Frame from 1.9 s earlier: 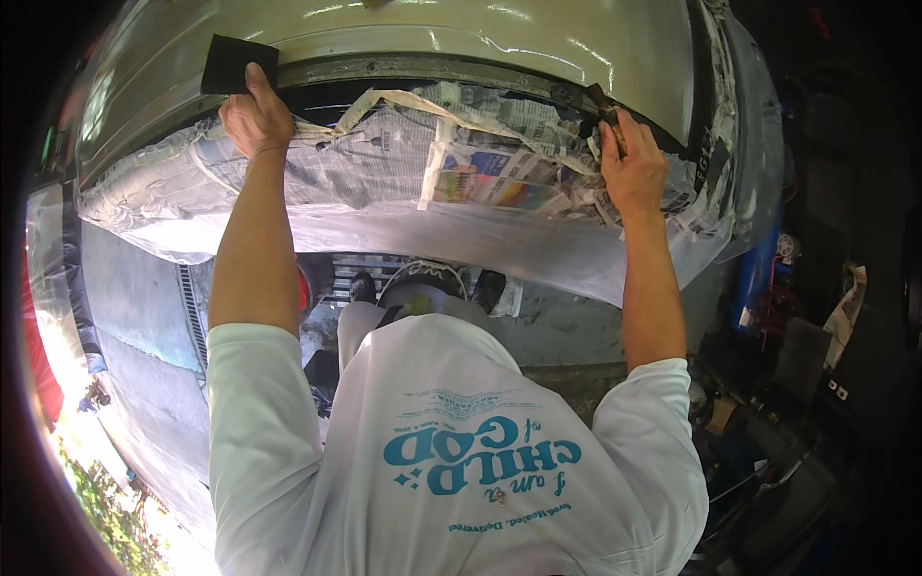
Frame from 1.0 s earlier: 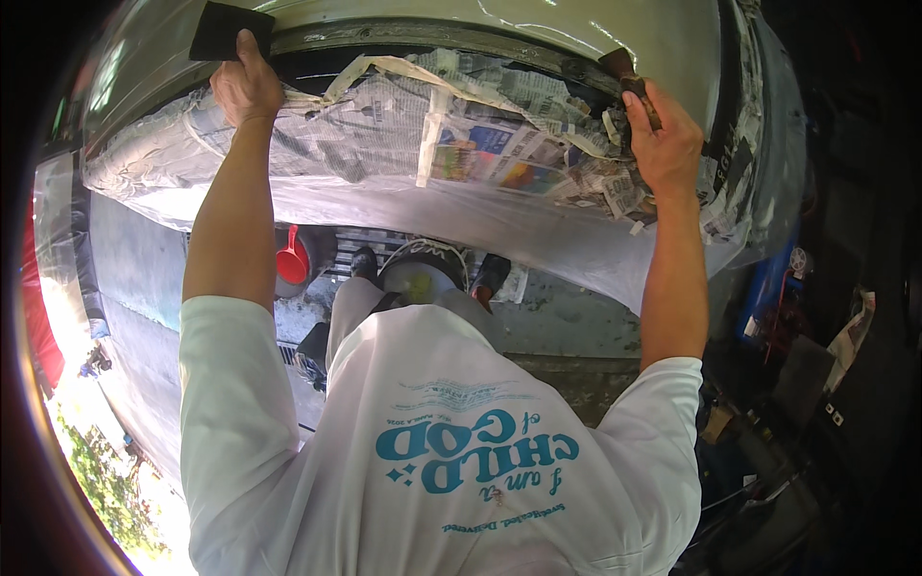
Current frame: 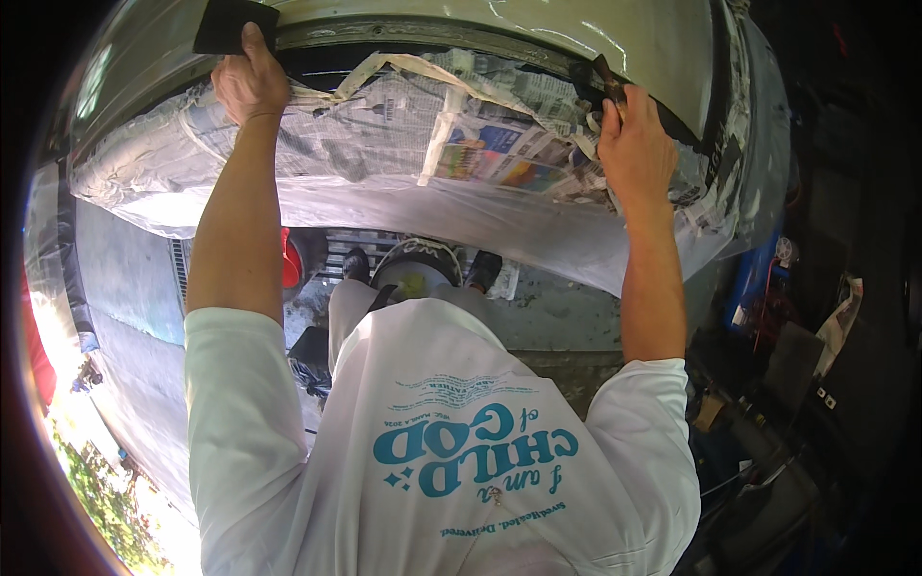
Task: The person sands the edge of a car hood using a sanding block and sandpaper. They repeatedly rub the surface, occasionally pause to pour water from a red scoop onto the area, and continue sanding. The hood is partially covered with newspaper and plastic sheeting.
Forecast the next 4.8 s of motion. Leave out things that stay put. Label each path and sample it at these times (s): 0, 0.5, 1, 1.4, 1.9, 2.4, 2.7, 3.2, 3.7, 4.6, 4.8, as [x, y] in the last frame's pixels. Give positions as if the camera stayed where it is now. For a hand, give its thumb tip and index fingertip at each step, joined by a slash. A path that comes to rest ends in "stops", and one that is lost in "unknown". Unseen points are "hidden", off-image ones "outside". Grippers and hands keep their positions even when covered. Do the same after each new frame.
left hand: [253, 26]/[250, 40] [262, 25]/[263, 32] [265, 21]/[268, 29] [263, 24]/[268, 23] stops
right hand: [610, 103]/[626, 92] [602, 98]/[620, 107] [608, 98]/[623, 113] [608, 93]/[622, 107] [602, 92]/[620, 105] [608, 102]/[626, 118] [612, 94]/[628, 110] stops

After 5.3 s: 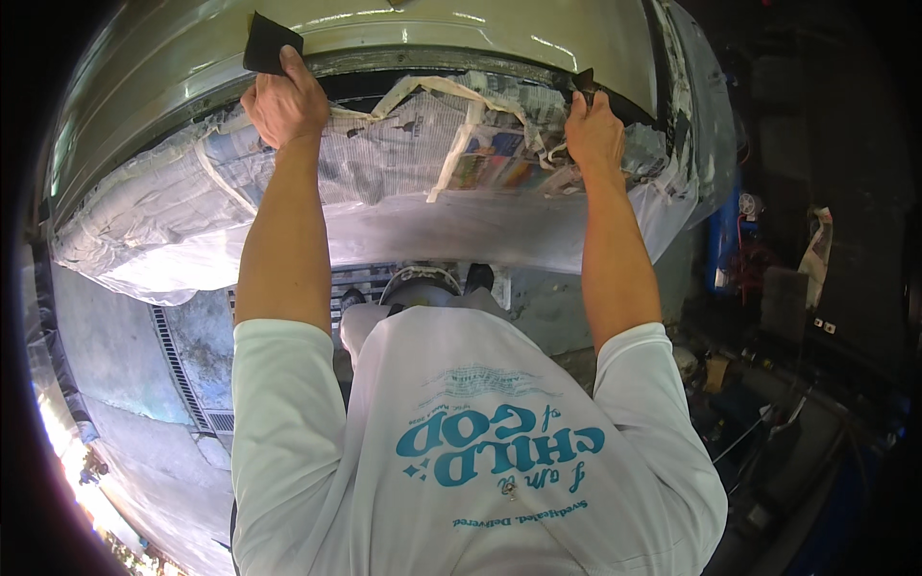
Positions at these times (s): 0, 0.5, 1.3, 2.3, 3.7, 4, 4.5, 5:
metal scraper with wooden handle: [586, 91] [596, 98] [594, 95] [597, 99] [604, 95] [590, 89] [604, 93] [597, 90]
left hand: [291, 50]/[287, 51] [290, 53]/[285, 53] [292, 50]/[286, 53] [290, 54]/[294, 75] [290, 58]/[286, 56] [291, 53]/[285, 56] [290, 51]/[285, 58] [292, 49]/[287, 50]
right hand: [578, 96]/[591, 107] [585, 98]/[596, 111] [582, 94]/[595, 105] [589, 100]/[601, 106] [596, 99]/[610, 106] [584, 93]/[596, 101] [594, 97]/[606, 107] [588, 94]/[600, 107]

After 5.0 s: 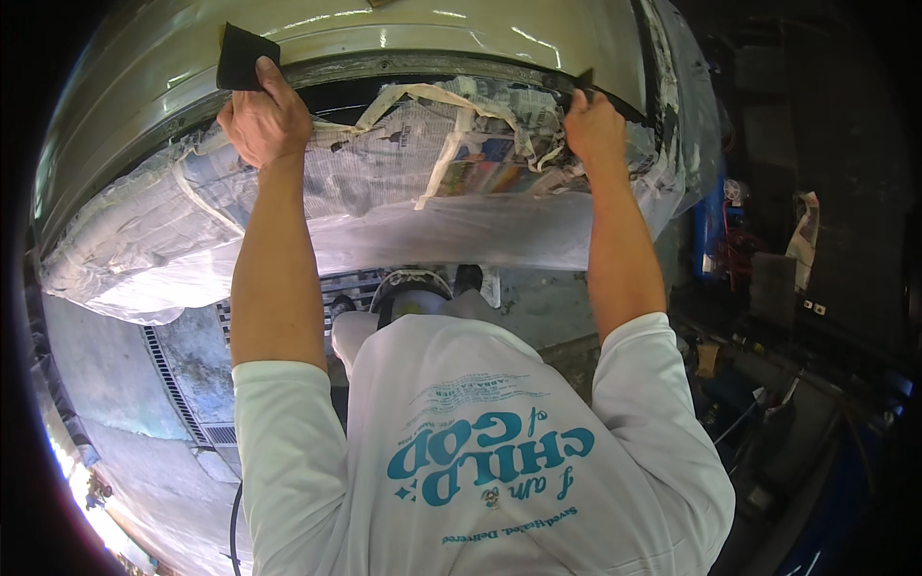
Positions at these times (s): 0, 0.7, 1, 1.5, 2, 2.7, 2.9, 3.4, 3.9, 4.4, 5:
metal scraper with wooden handle: [586, 89] [601, 99] [587, 94] [602, 91] [624, 116] [605, 101] [617, 100] [595, 97] [602, 101] stops
right hand: [578, 94]/[590, 107] [591, 99]/[603, 111] [580, 99]/[594, 111] [598, 91]/[609, 106] [621, 124]/[612, 128] [599, 106]/[605, 119] [614, 104]/[619, 114] [587, 102]/[598, 111] [596, 105]/[602, 118] stops

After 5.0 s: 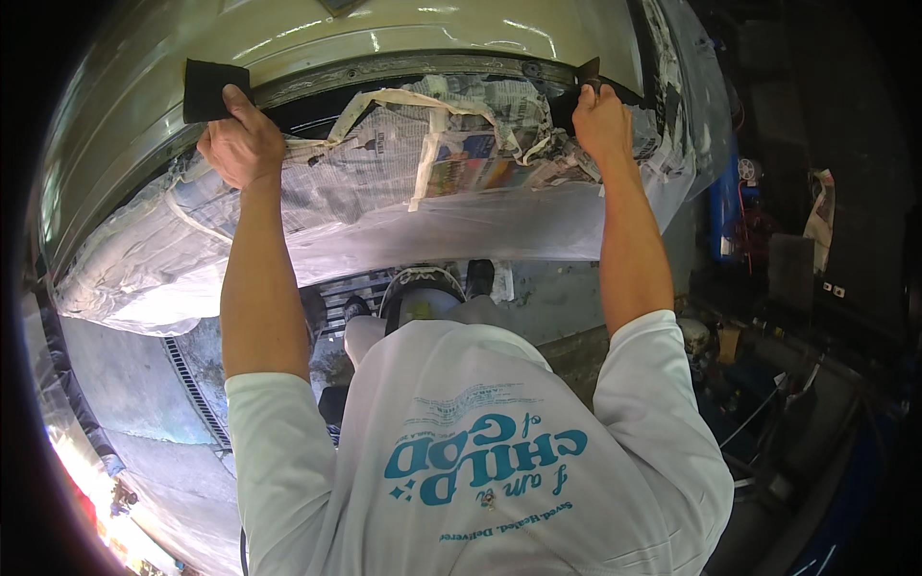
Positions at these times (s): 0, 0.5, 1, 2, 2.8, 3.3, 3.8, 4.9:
metal scraper with wooden handle: [592, 81] [590, 79] [640, 127] [579, 77] [589, 79] [581, 80] [582, 74] [660, 96]
left hand: [236, 87]/[235, 92] [233, 86]/[231, 97] [228, 84]/[226, 106] [225, 86]/[226, 119] [237, 84]/[236, 100] [237, 85]/[236, 95] [234, 87]/[236, 91] [231, 89]/[226, 100]
right hand: [586, 89]/[594, 99] [582, 87]/[590, 92] [631, 133]/[625, 141] [571, 87]/[585, 91] [580, 87]/[594, 95] [573, 86]/[591, 81] [578, 77]/[594, 80] [667, 84]/[649, 95]

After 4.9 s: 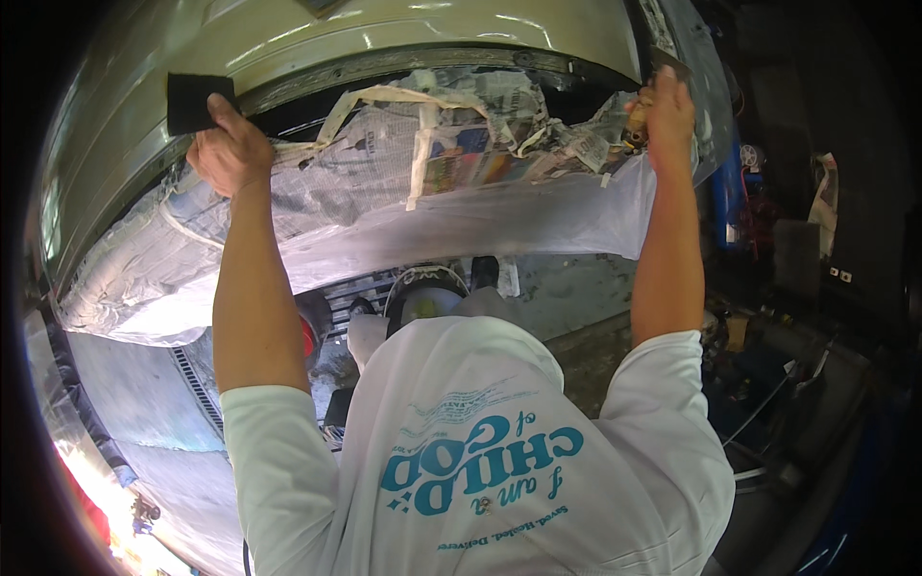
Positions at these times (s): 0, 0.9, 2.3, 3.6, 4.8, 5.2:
metal scraper with wooden handle: [658, 82] [569, 179] [616, 257] [587, 62] [627, 78] [567, 82]
black sandpaper square: [200, 104] [185, 118] [165, 116] [178, 110] [185, 106] [184, 117]
left hand: [219, 97]/[216, 108] [202, 102]/[212, 145] [184, 102]/[176, 135] [195, 100]/[194, 118] [204, 93]/[199, 120] [202, 103]/[206, 148]
right hand: [665, 69]/[647, 81] [571, 164]/[558, 178] [618, 244]/[613, 247] [595, 71]/[603, 62] [620, 93]/[625, 70] [571, 91]/[578, 81]

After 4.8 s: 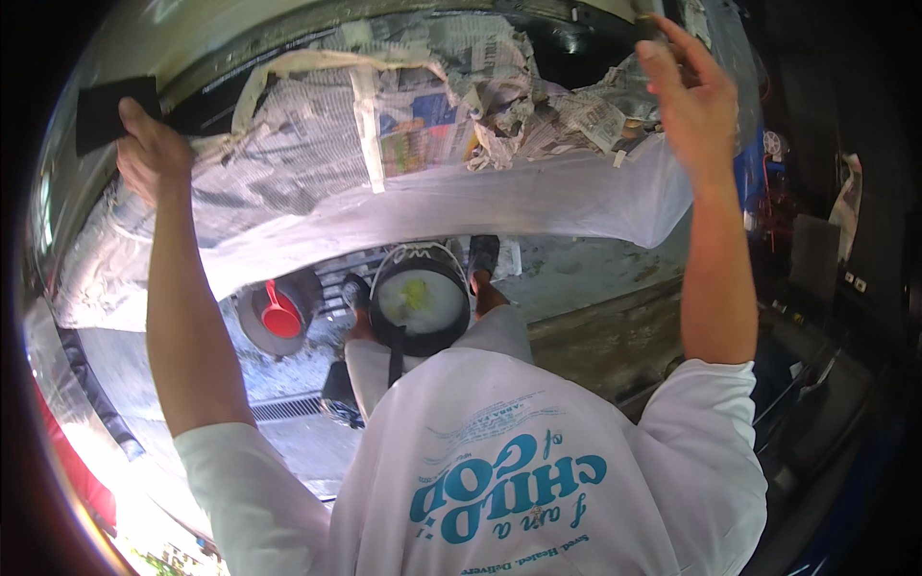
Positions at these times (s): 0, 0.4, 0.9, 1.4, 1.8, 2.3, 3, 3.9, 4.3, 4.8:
metal scraper with wooden handle: [651, 29] [568, 32] [567, 25] [576, 23] outside [576, 27] [583, 20] [573, 21] outside [571, 24]
black sandpaper square: [117, 114] [121, 124] [118, 132] [120, 131] [123, 129] [125, 126] [122, 139] [128, 140] [135, 115] [129, 120]
left hand: [127, 99]/[139, 121] [130, 108]/[152, 147] [128, 113]/[158, 155] [129, 114]/[164, 159] [133, 112]/[161, 149] [136, 111]/[157, 140] [132, 122]/[161, 142] [141, 123]/[158, 151] [147, 107]/[149, 120] [138, 102]/[158, 124]
right hand: [642, 47]/[649, 20] [572, 43]/[584, 31] [575, 38]/[582, 27] [583, 34]/[591, 28] outside [580, 43]/[589, 32] [591, 13]/[602, 13] [578, 21]/[589, 14] outside/[609, 0] [576, 34]/[587, 30]

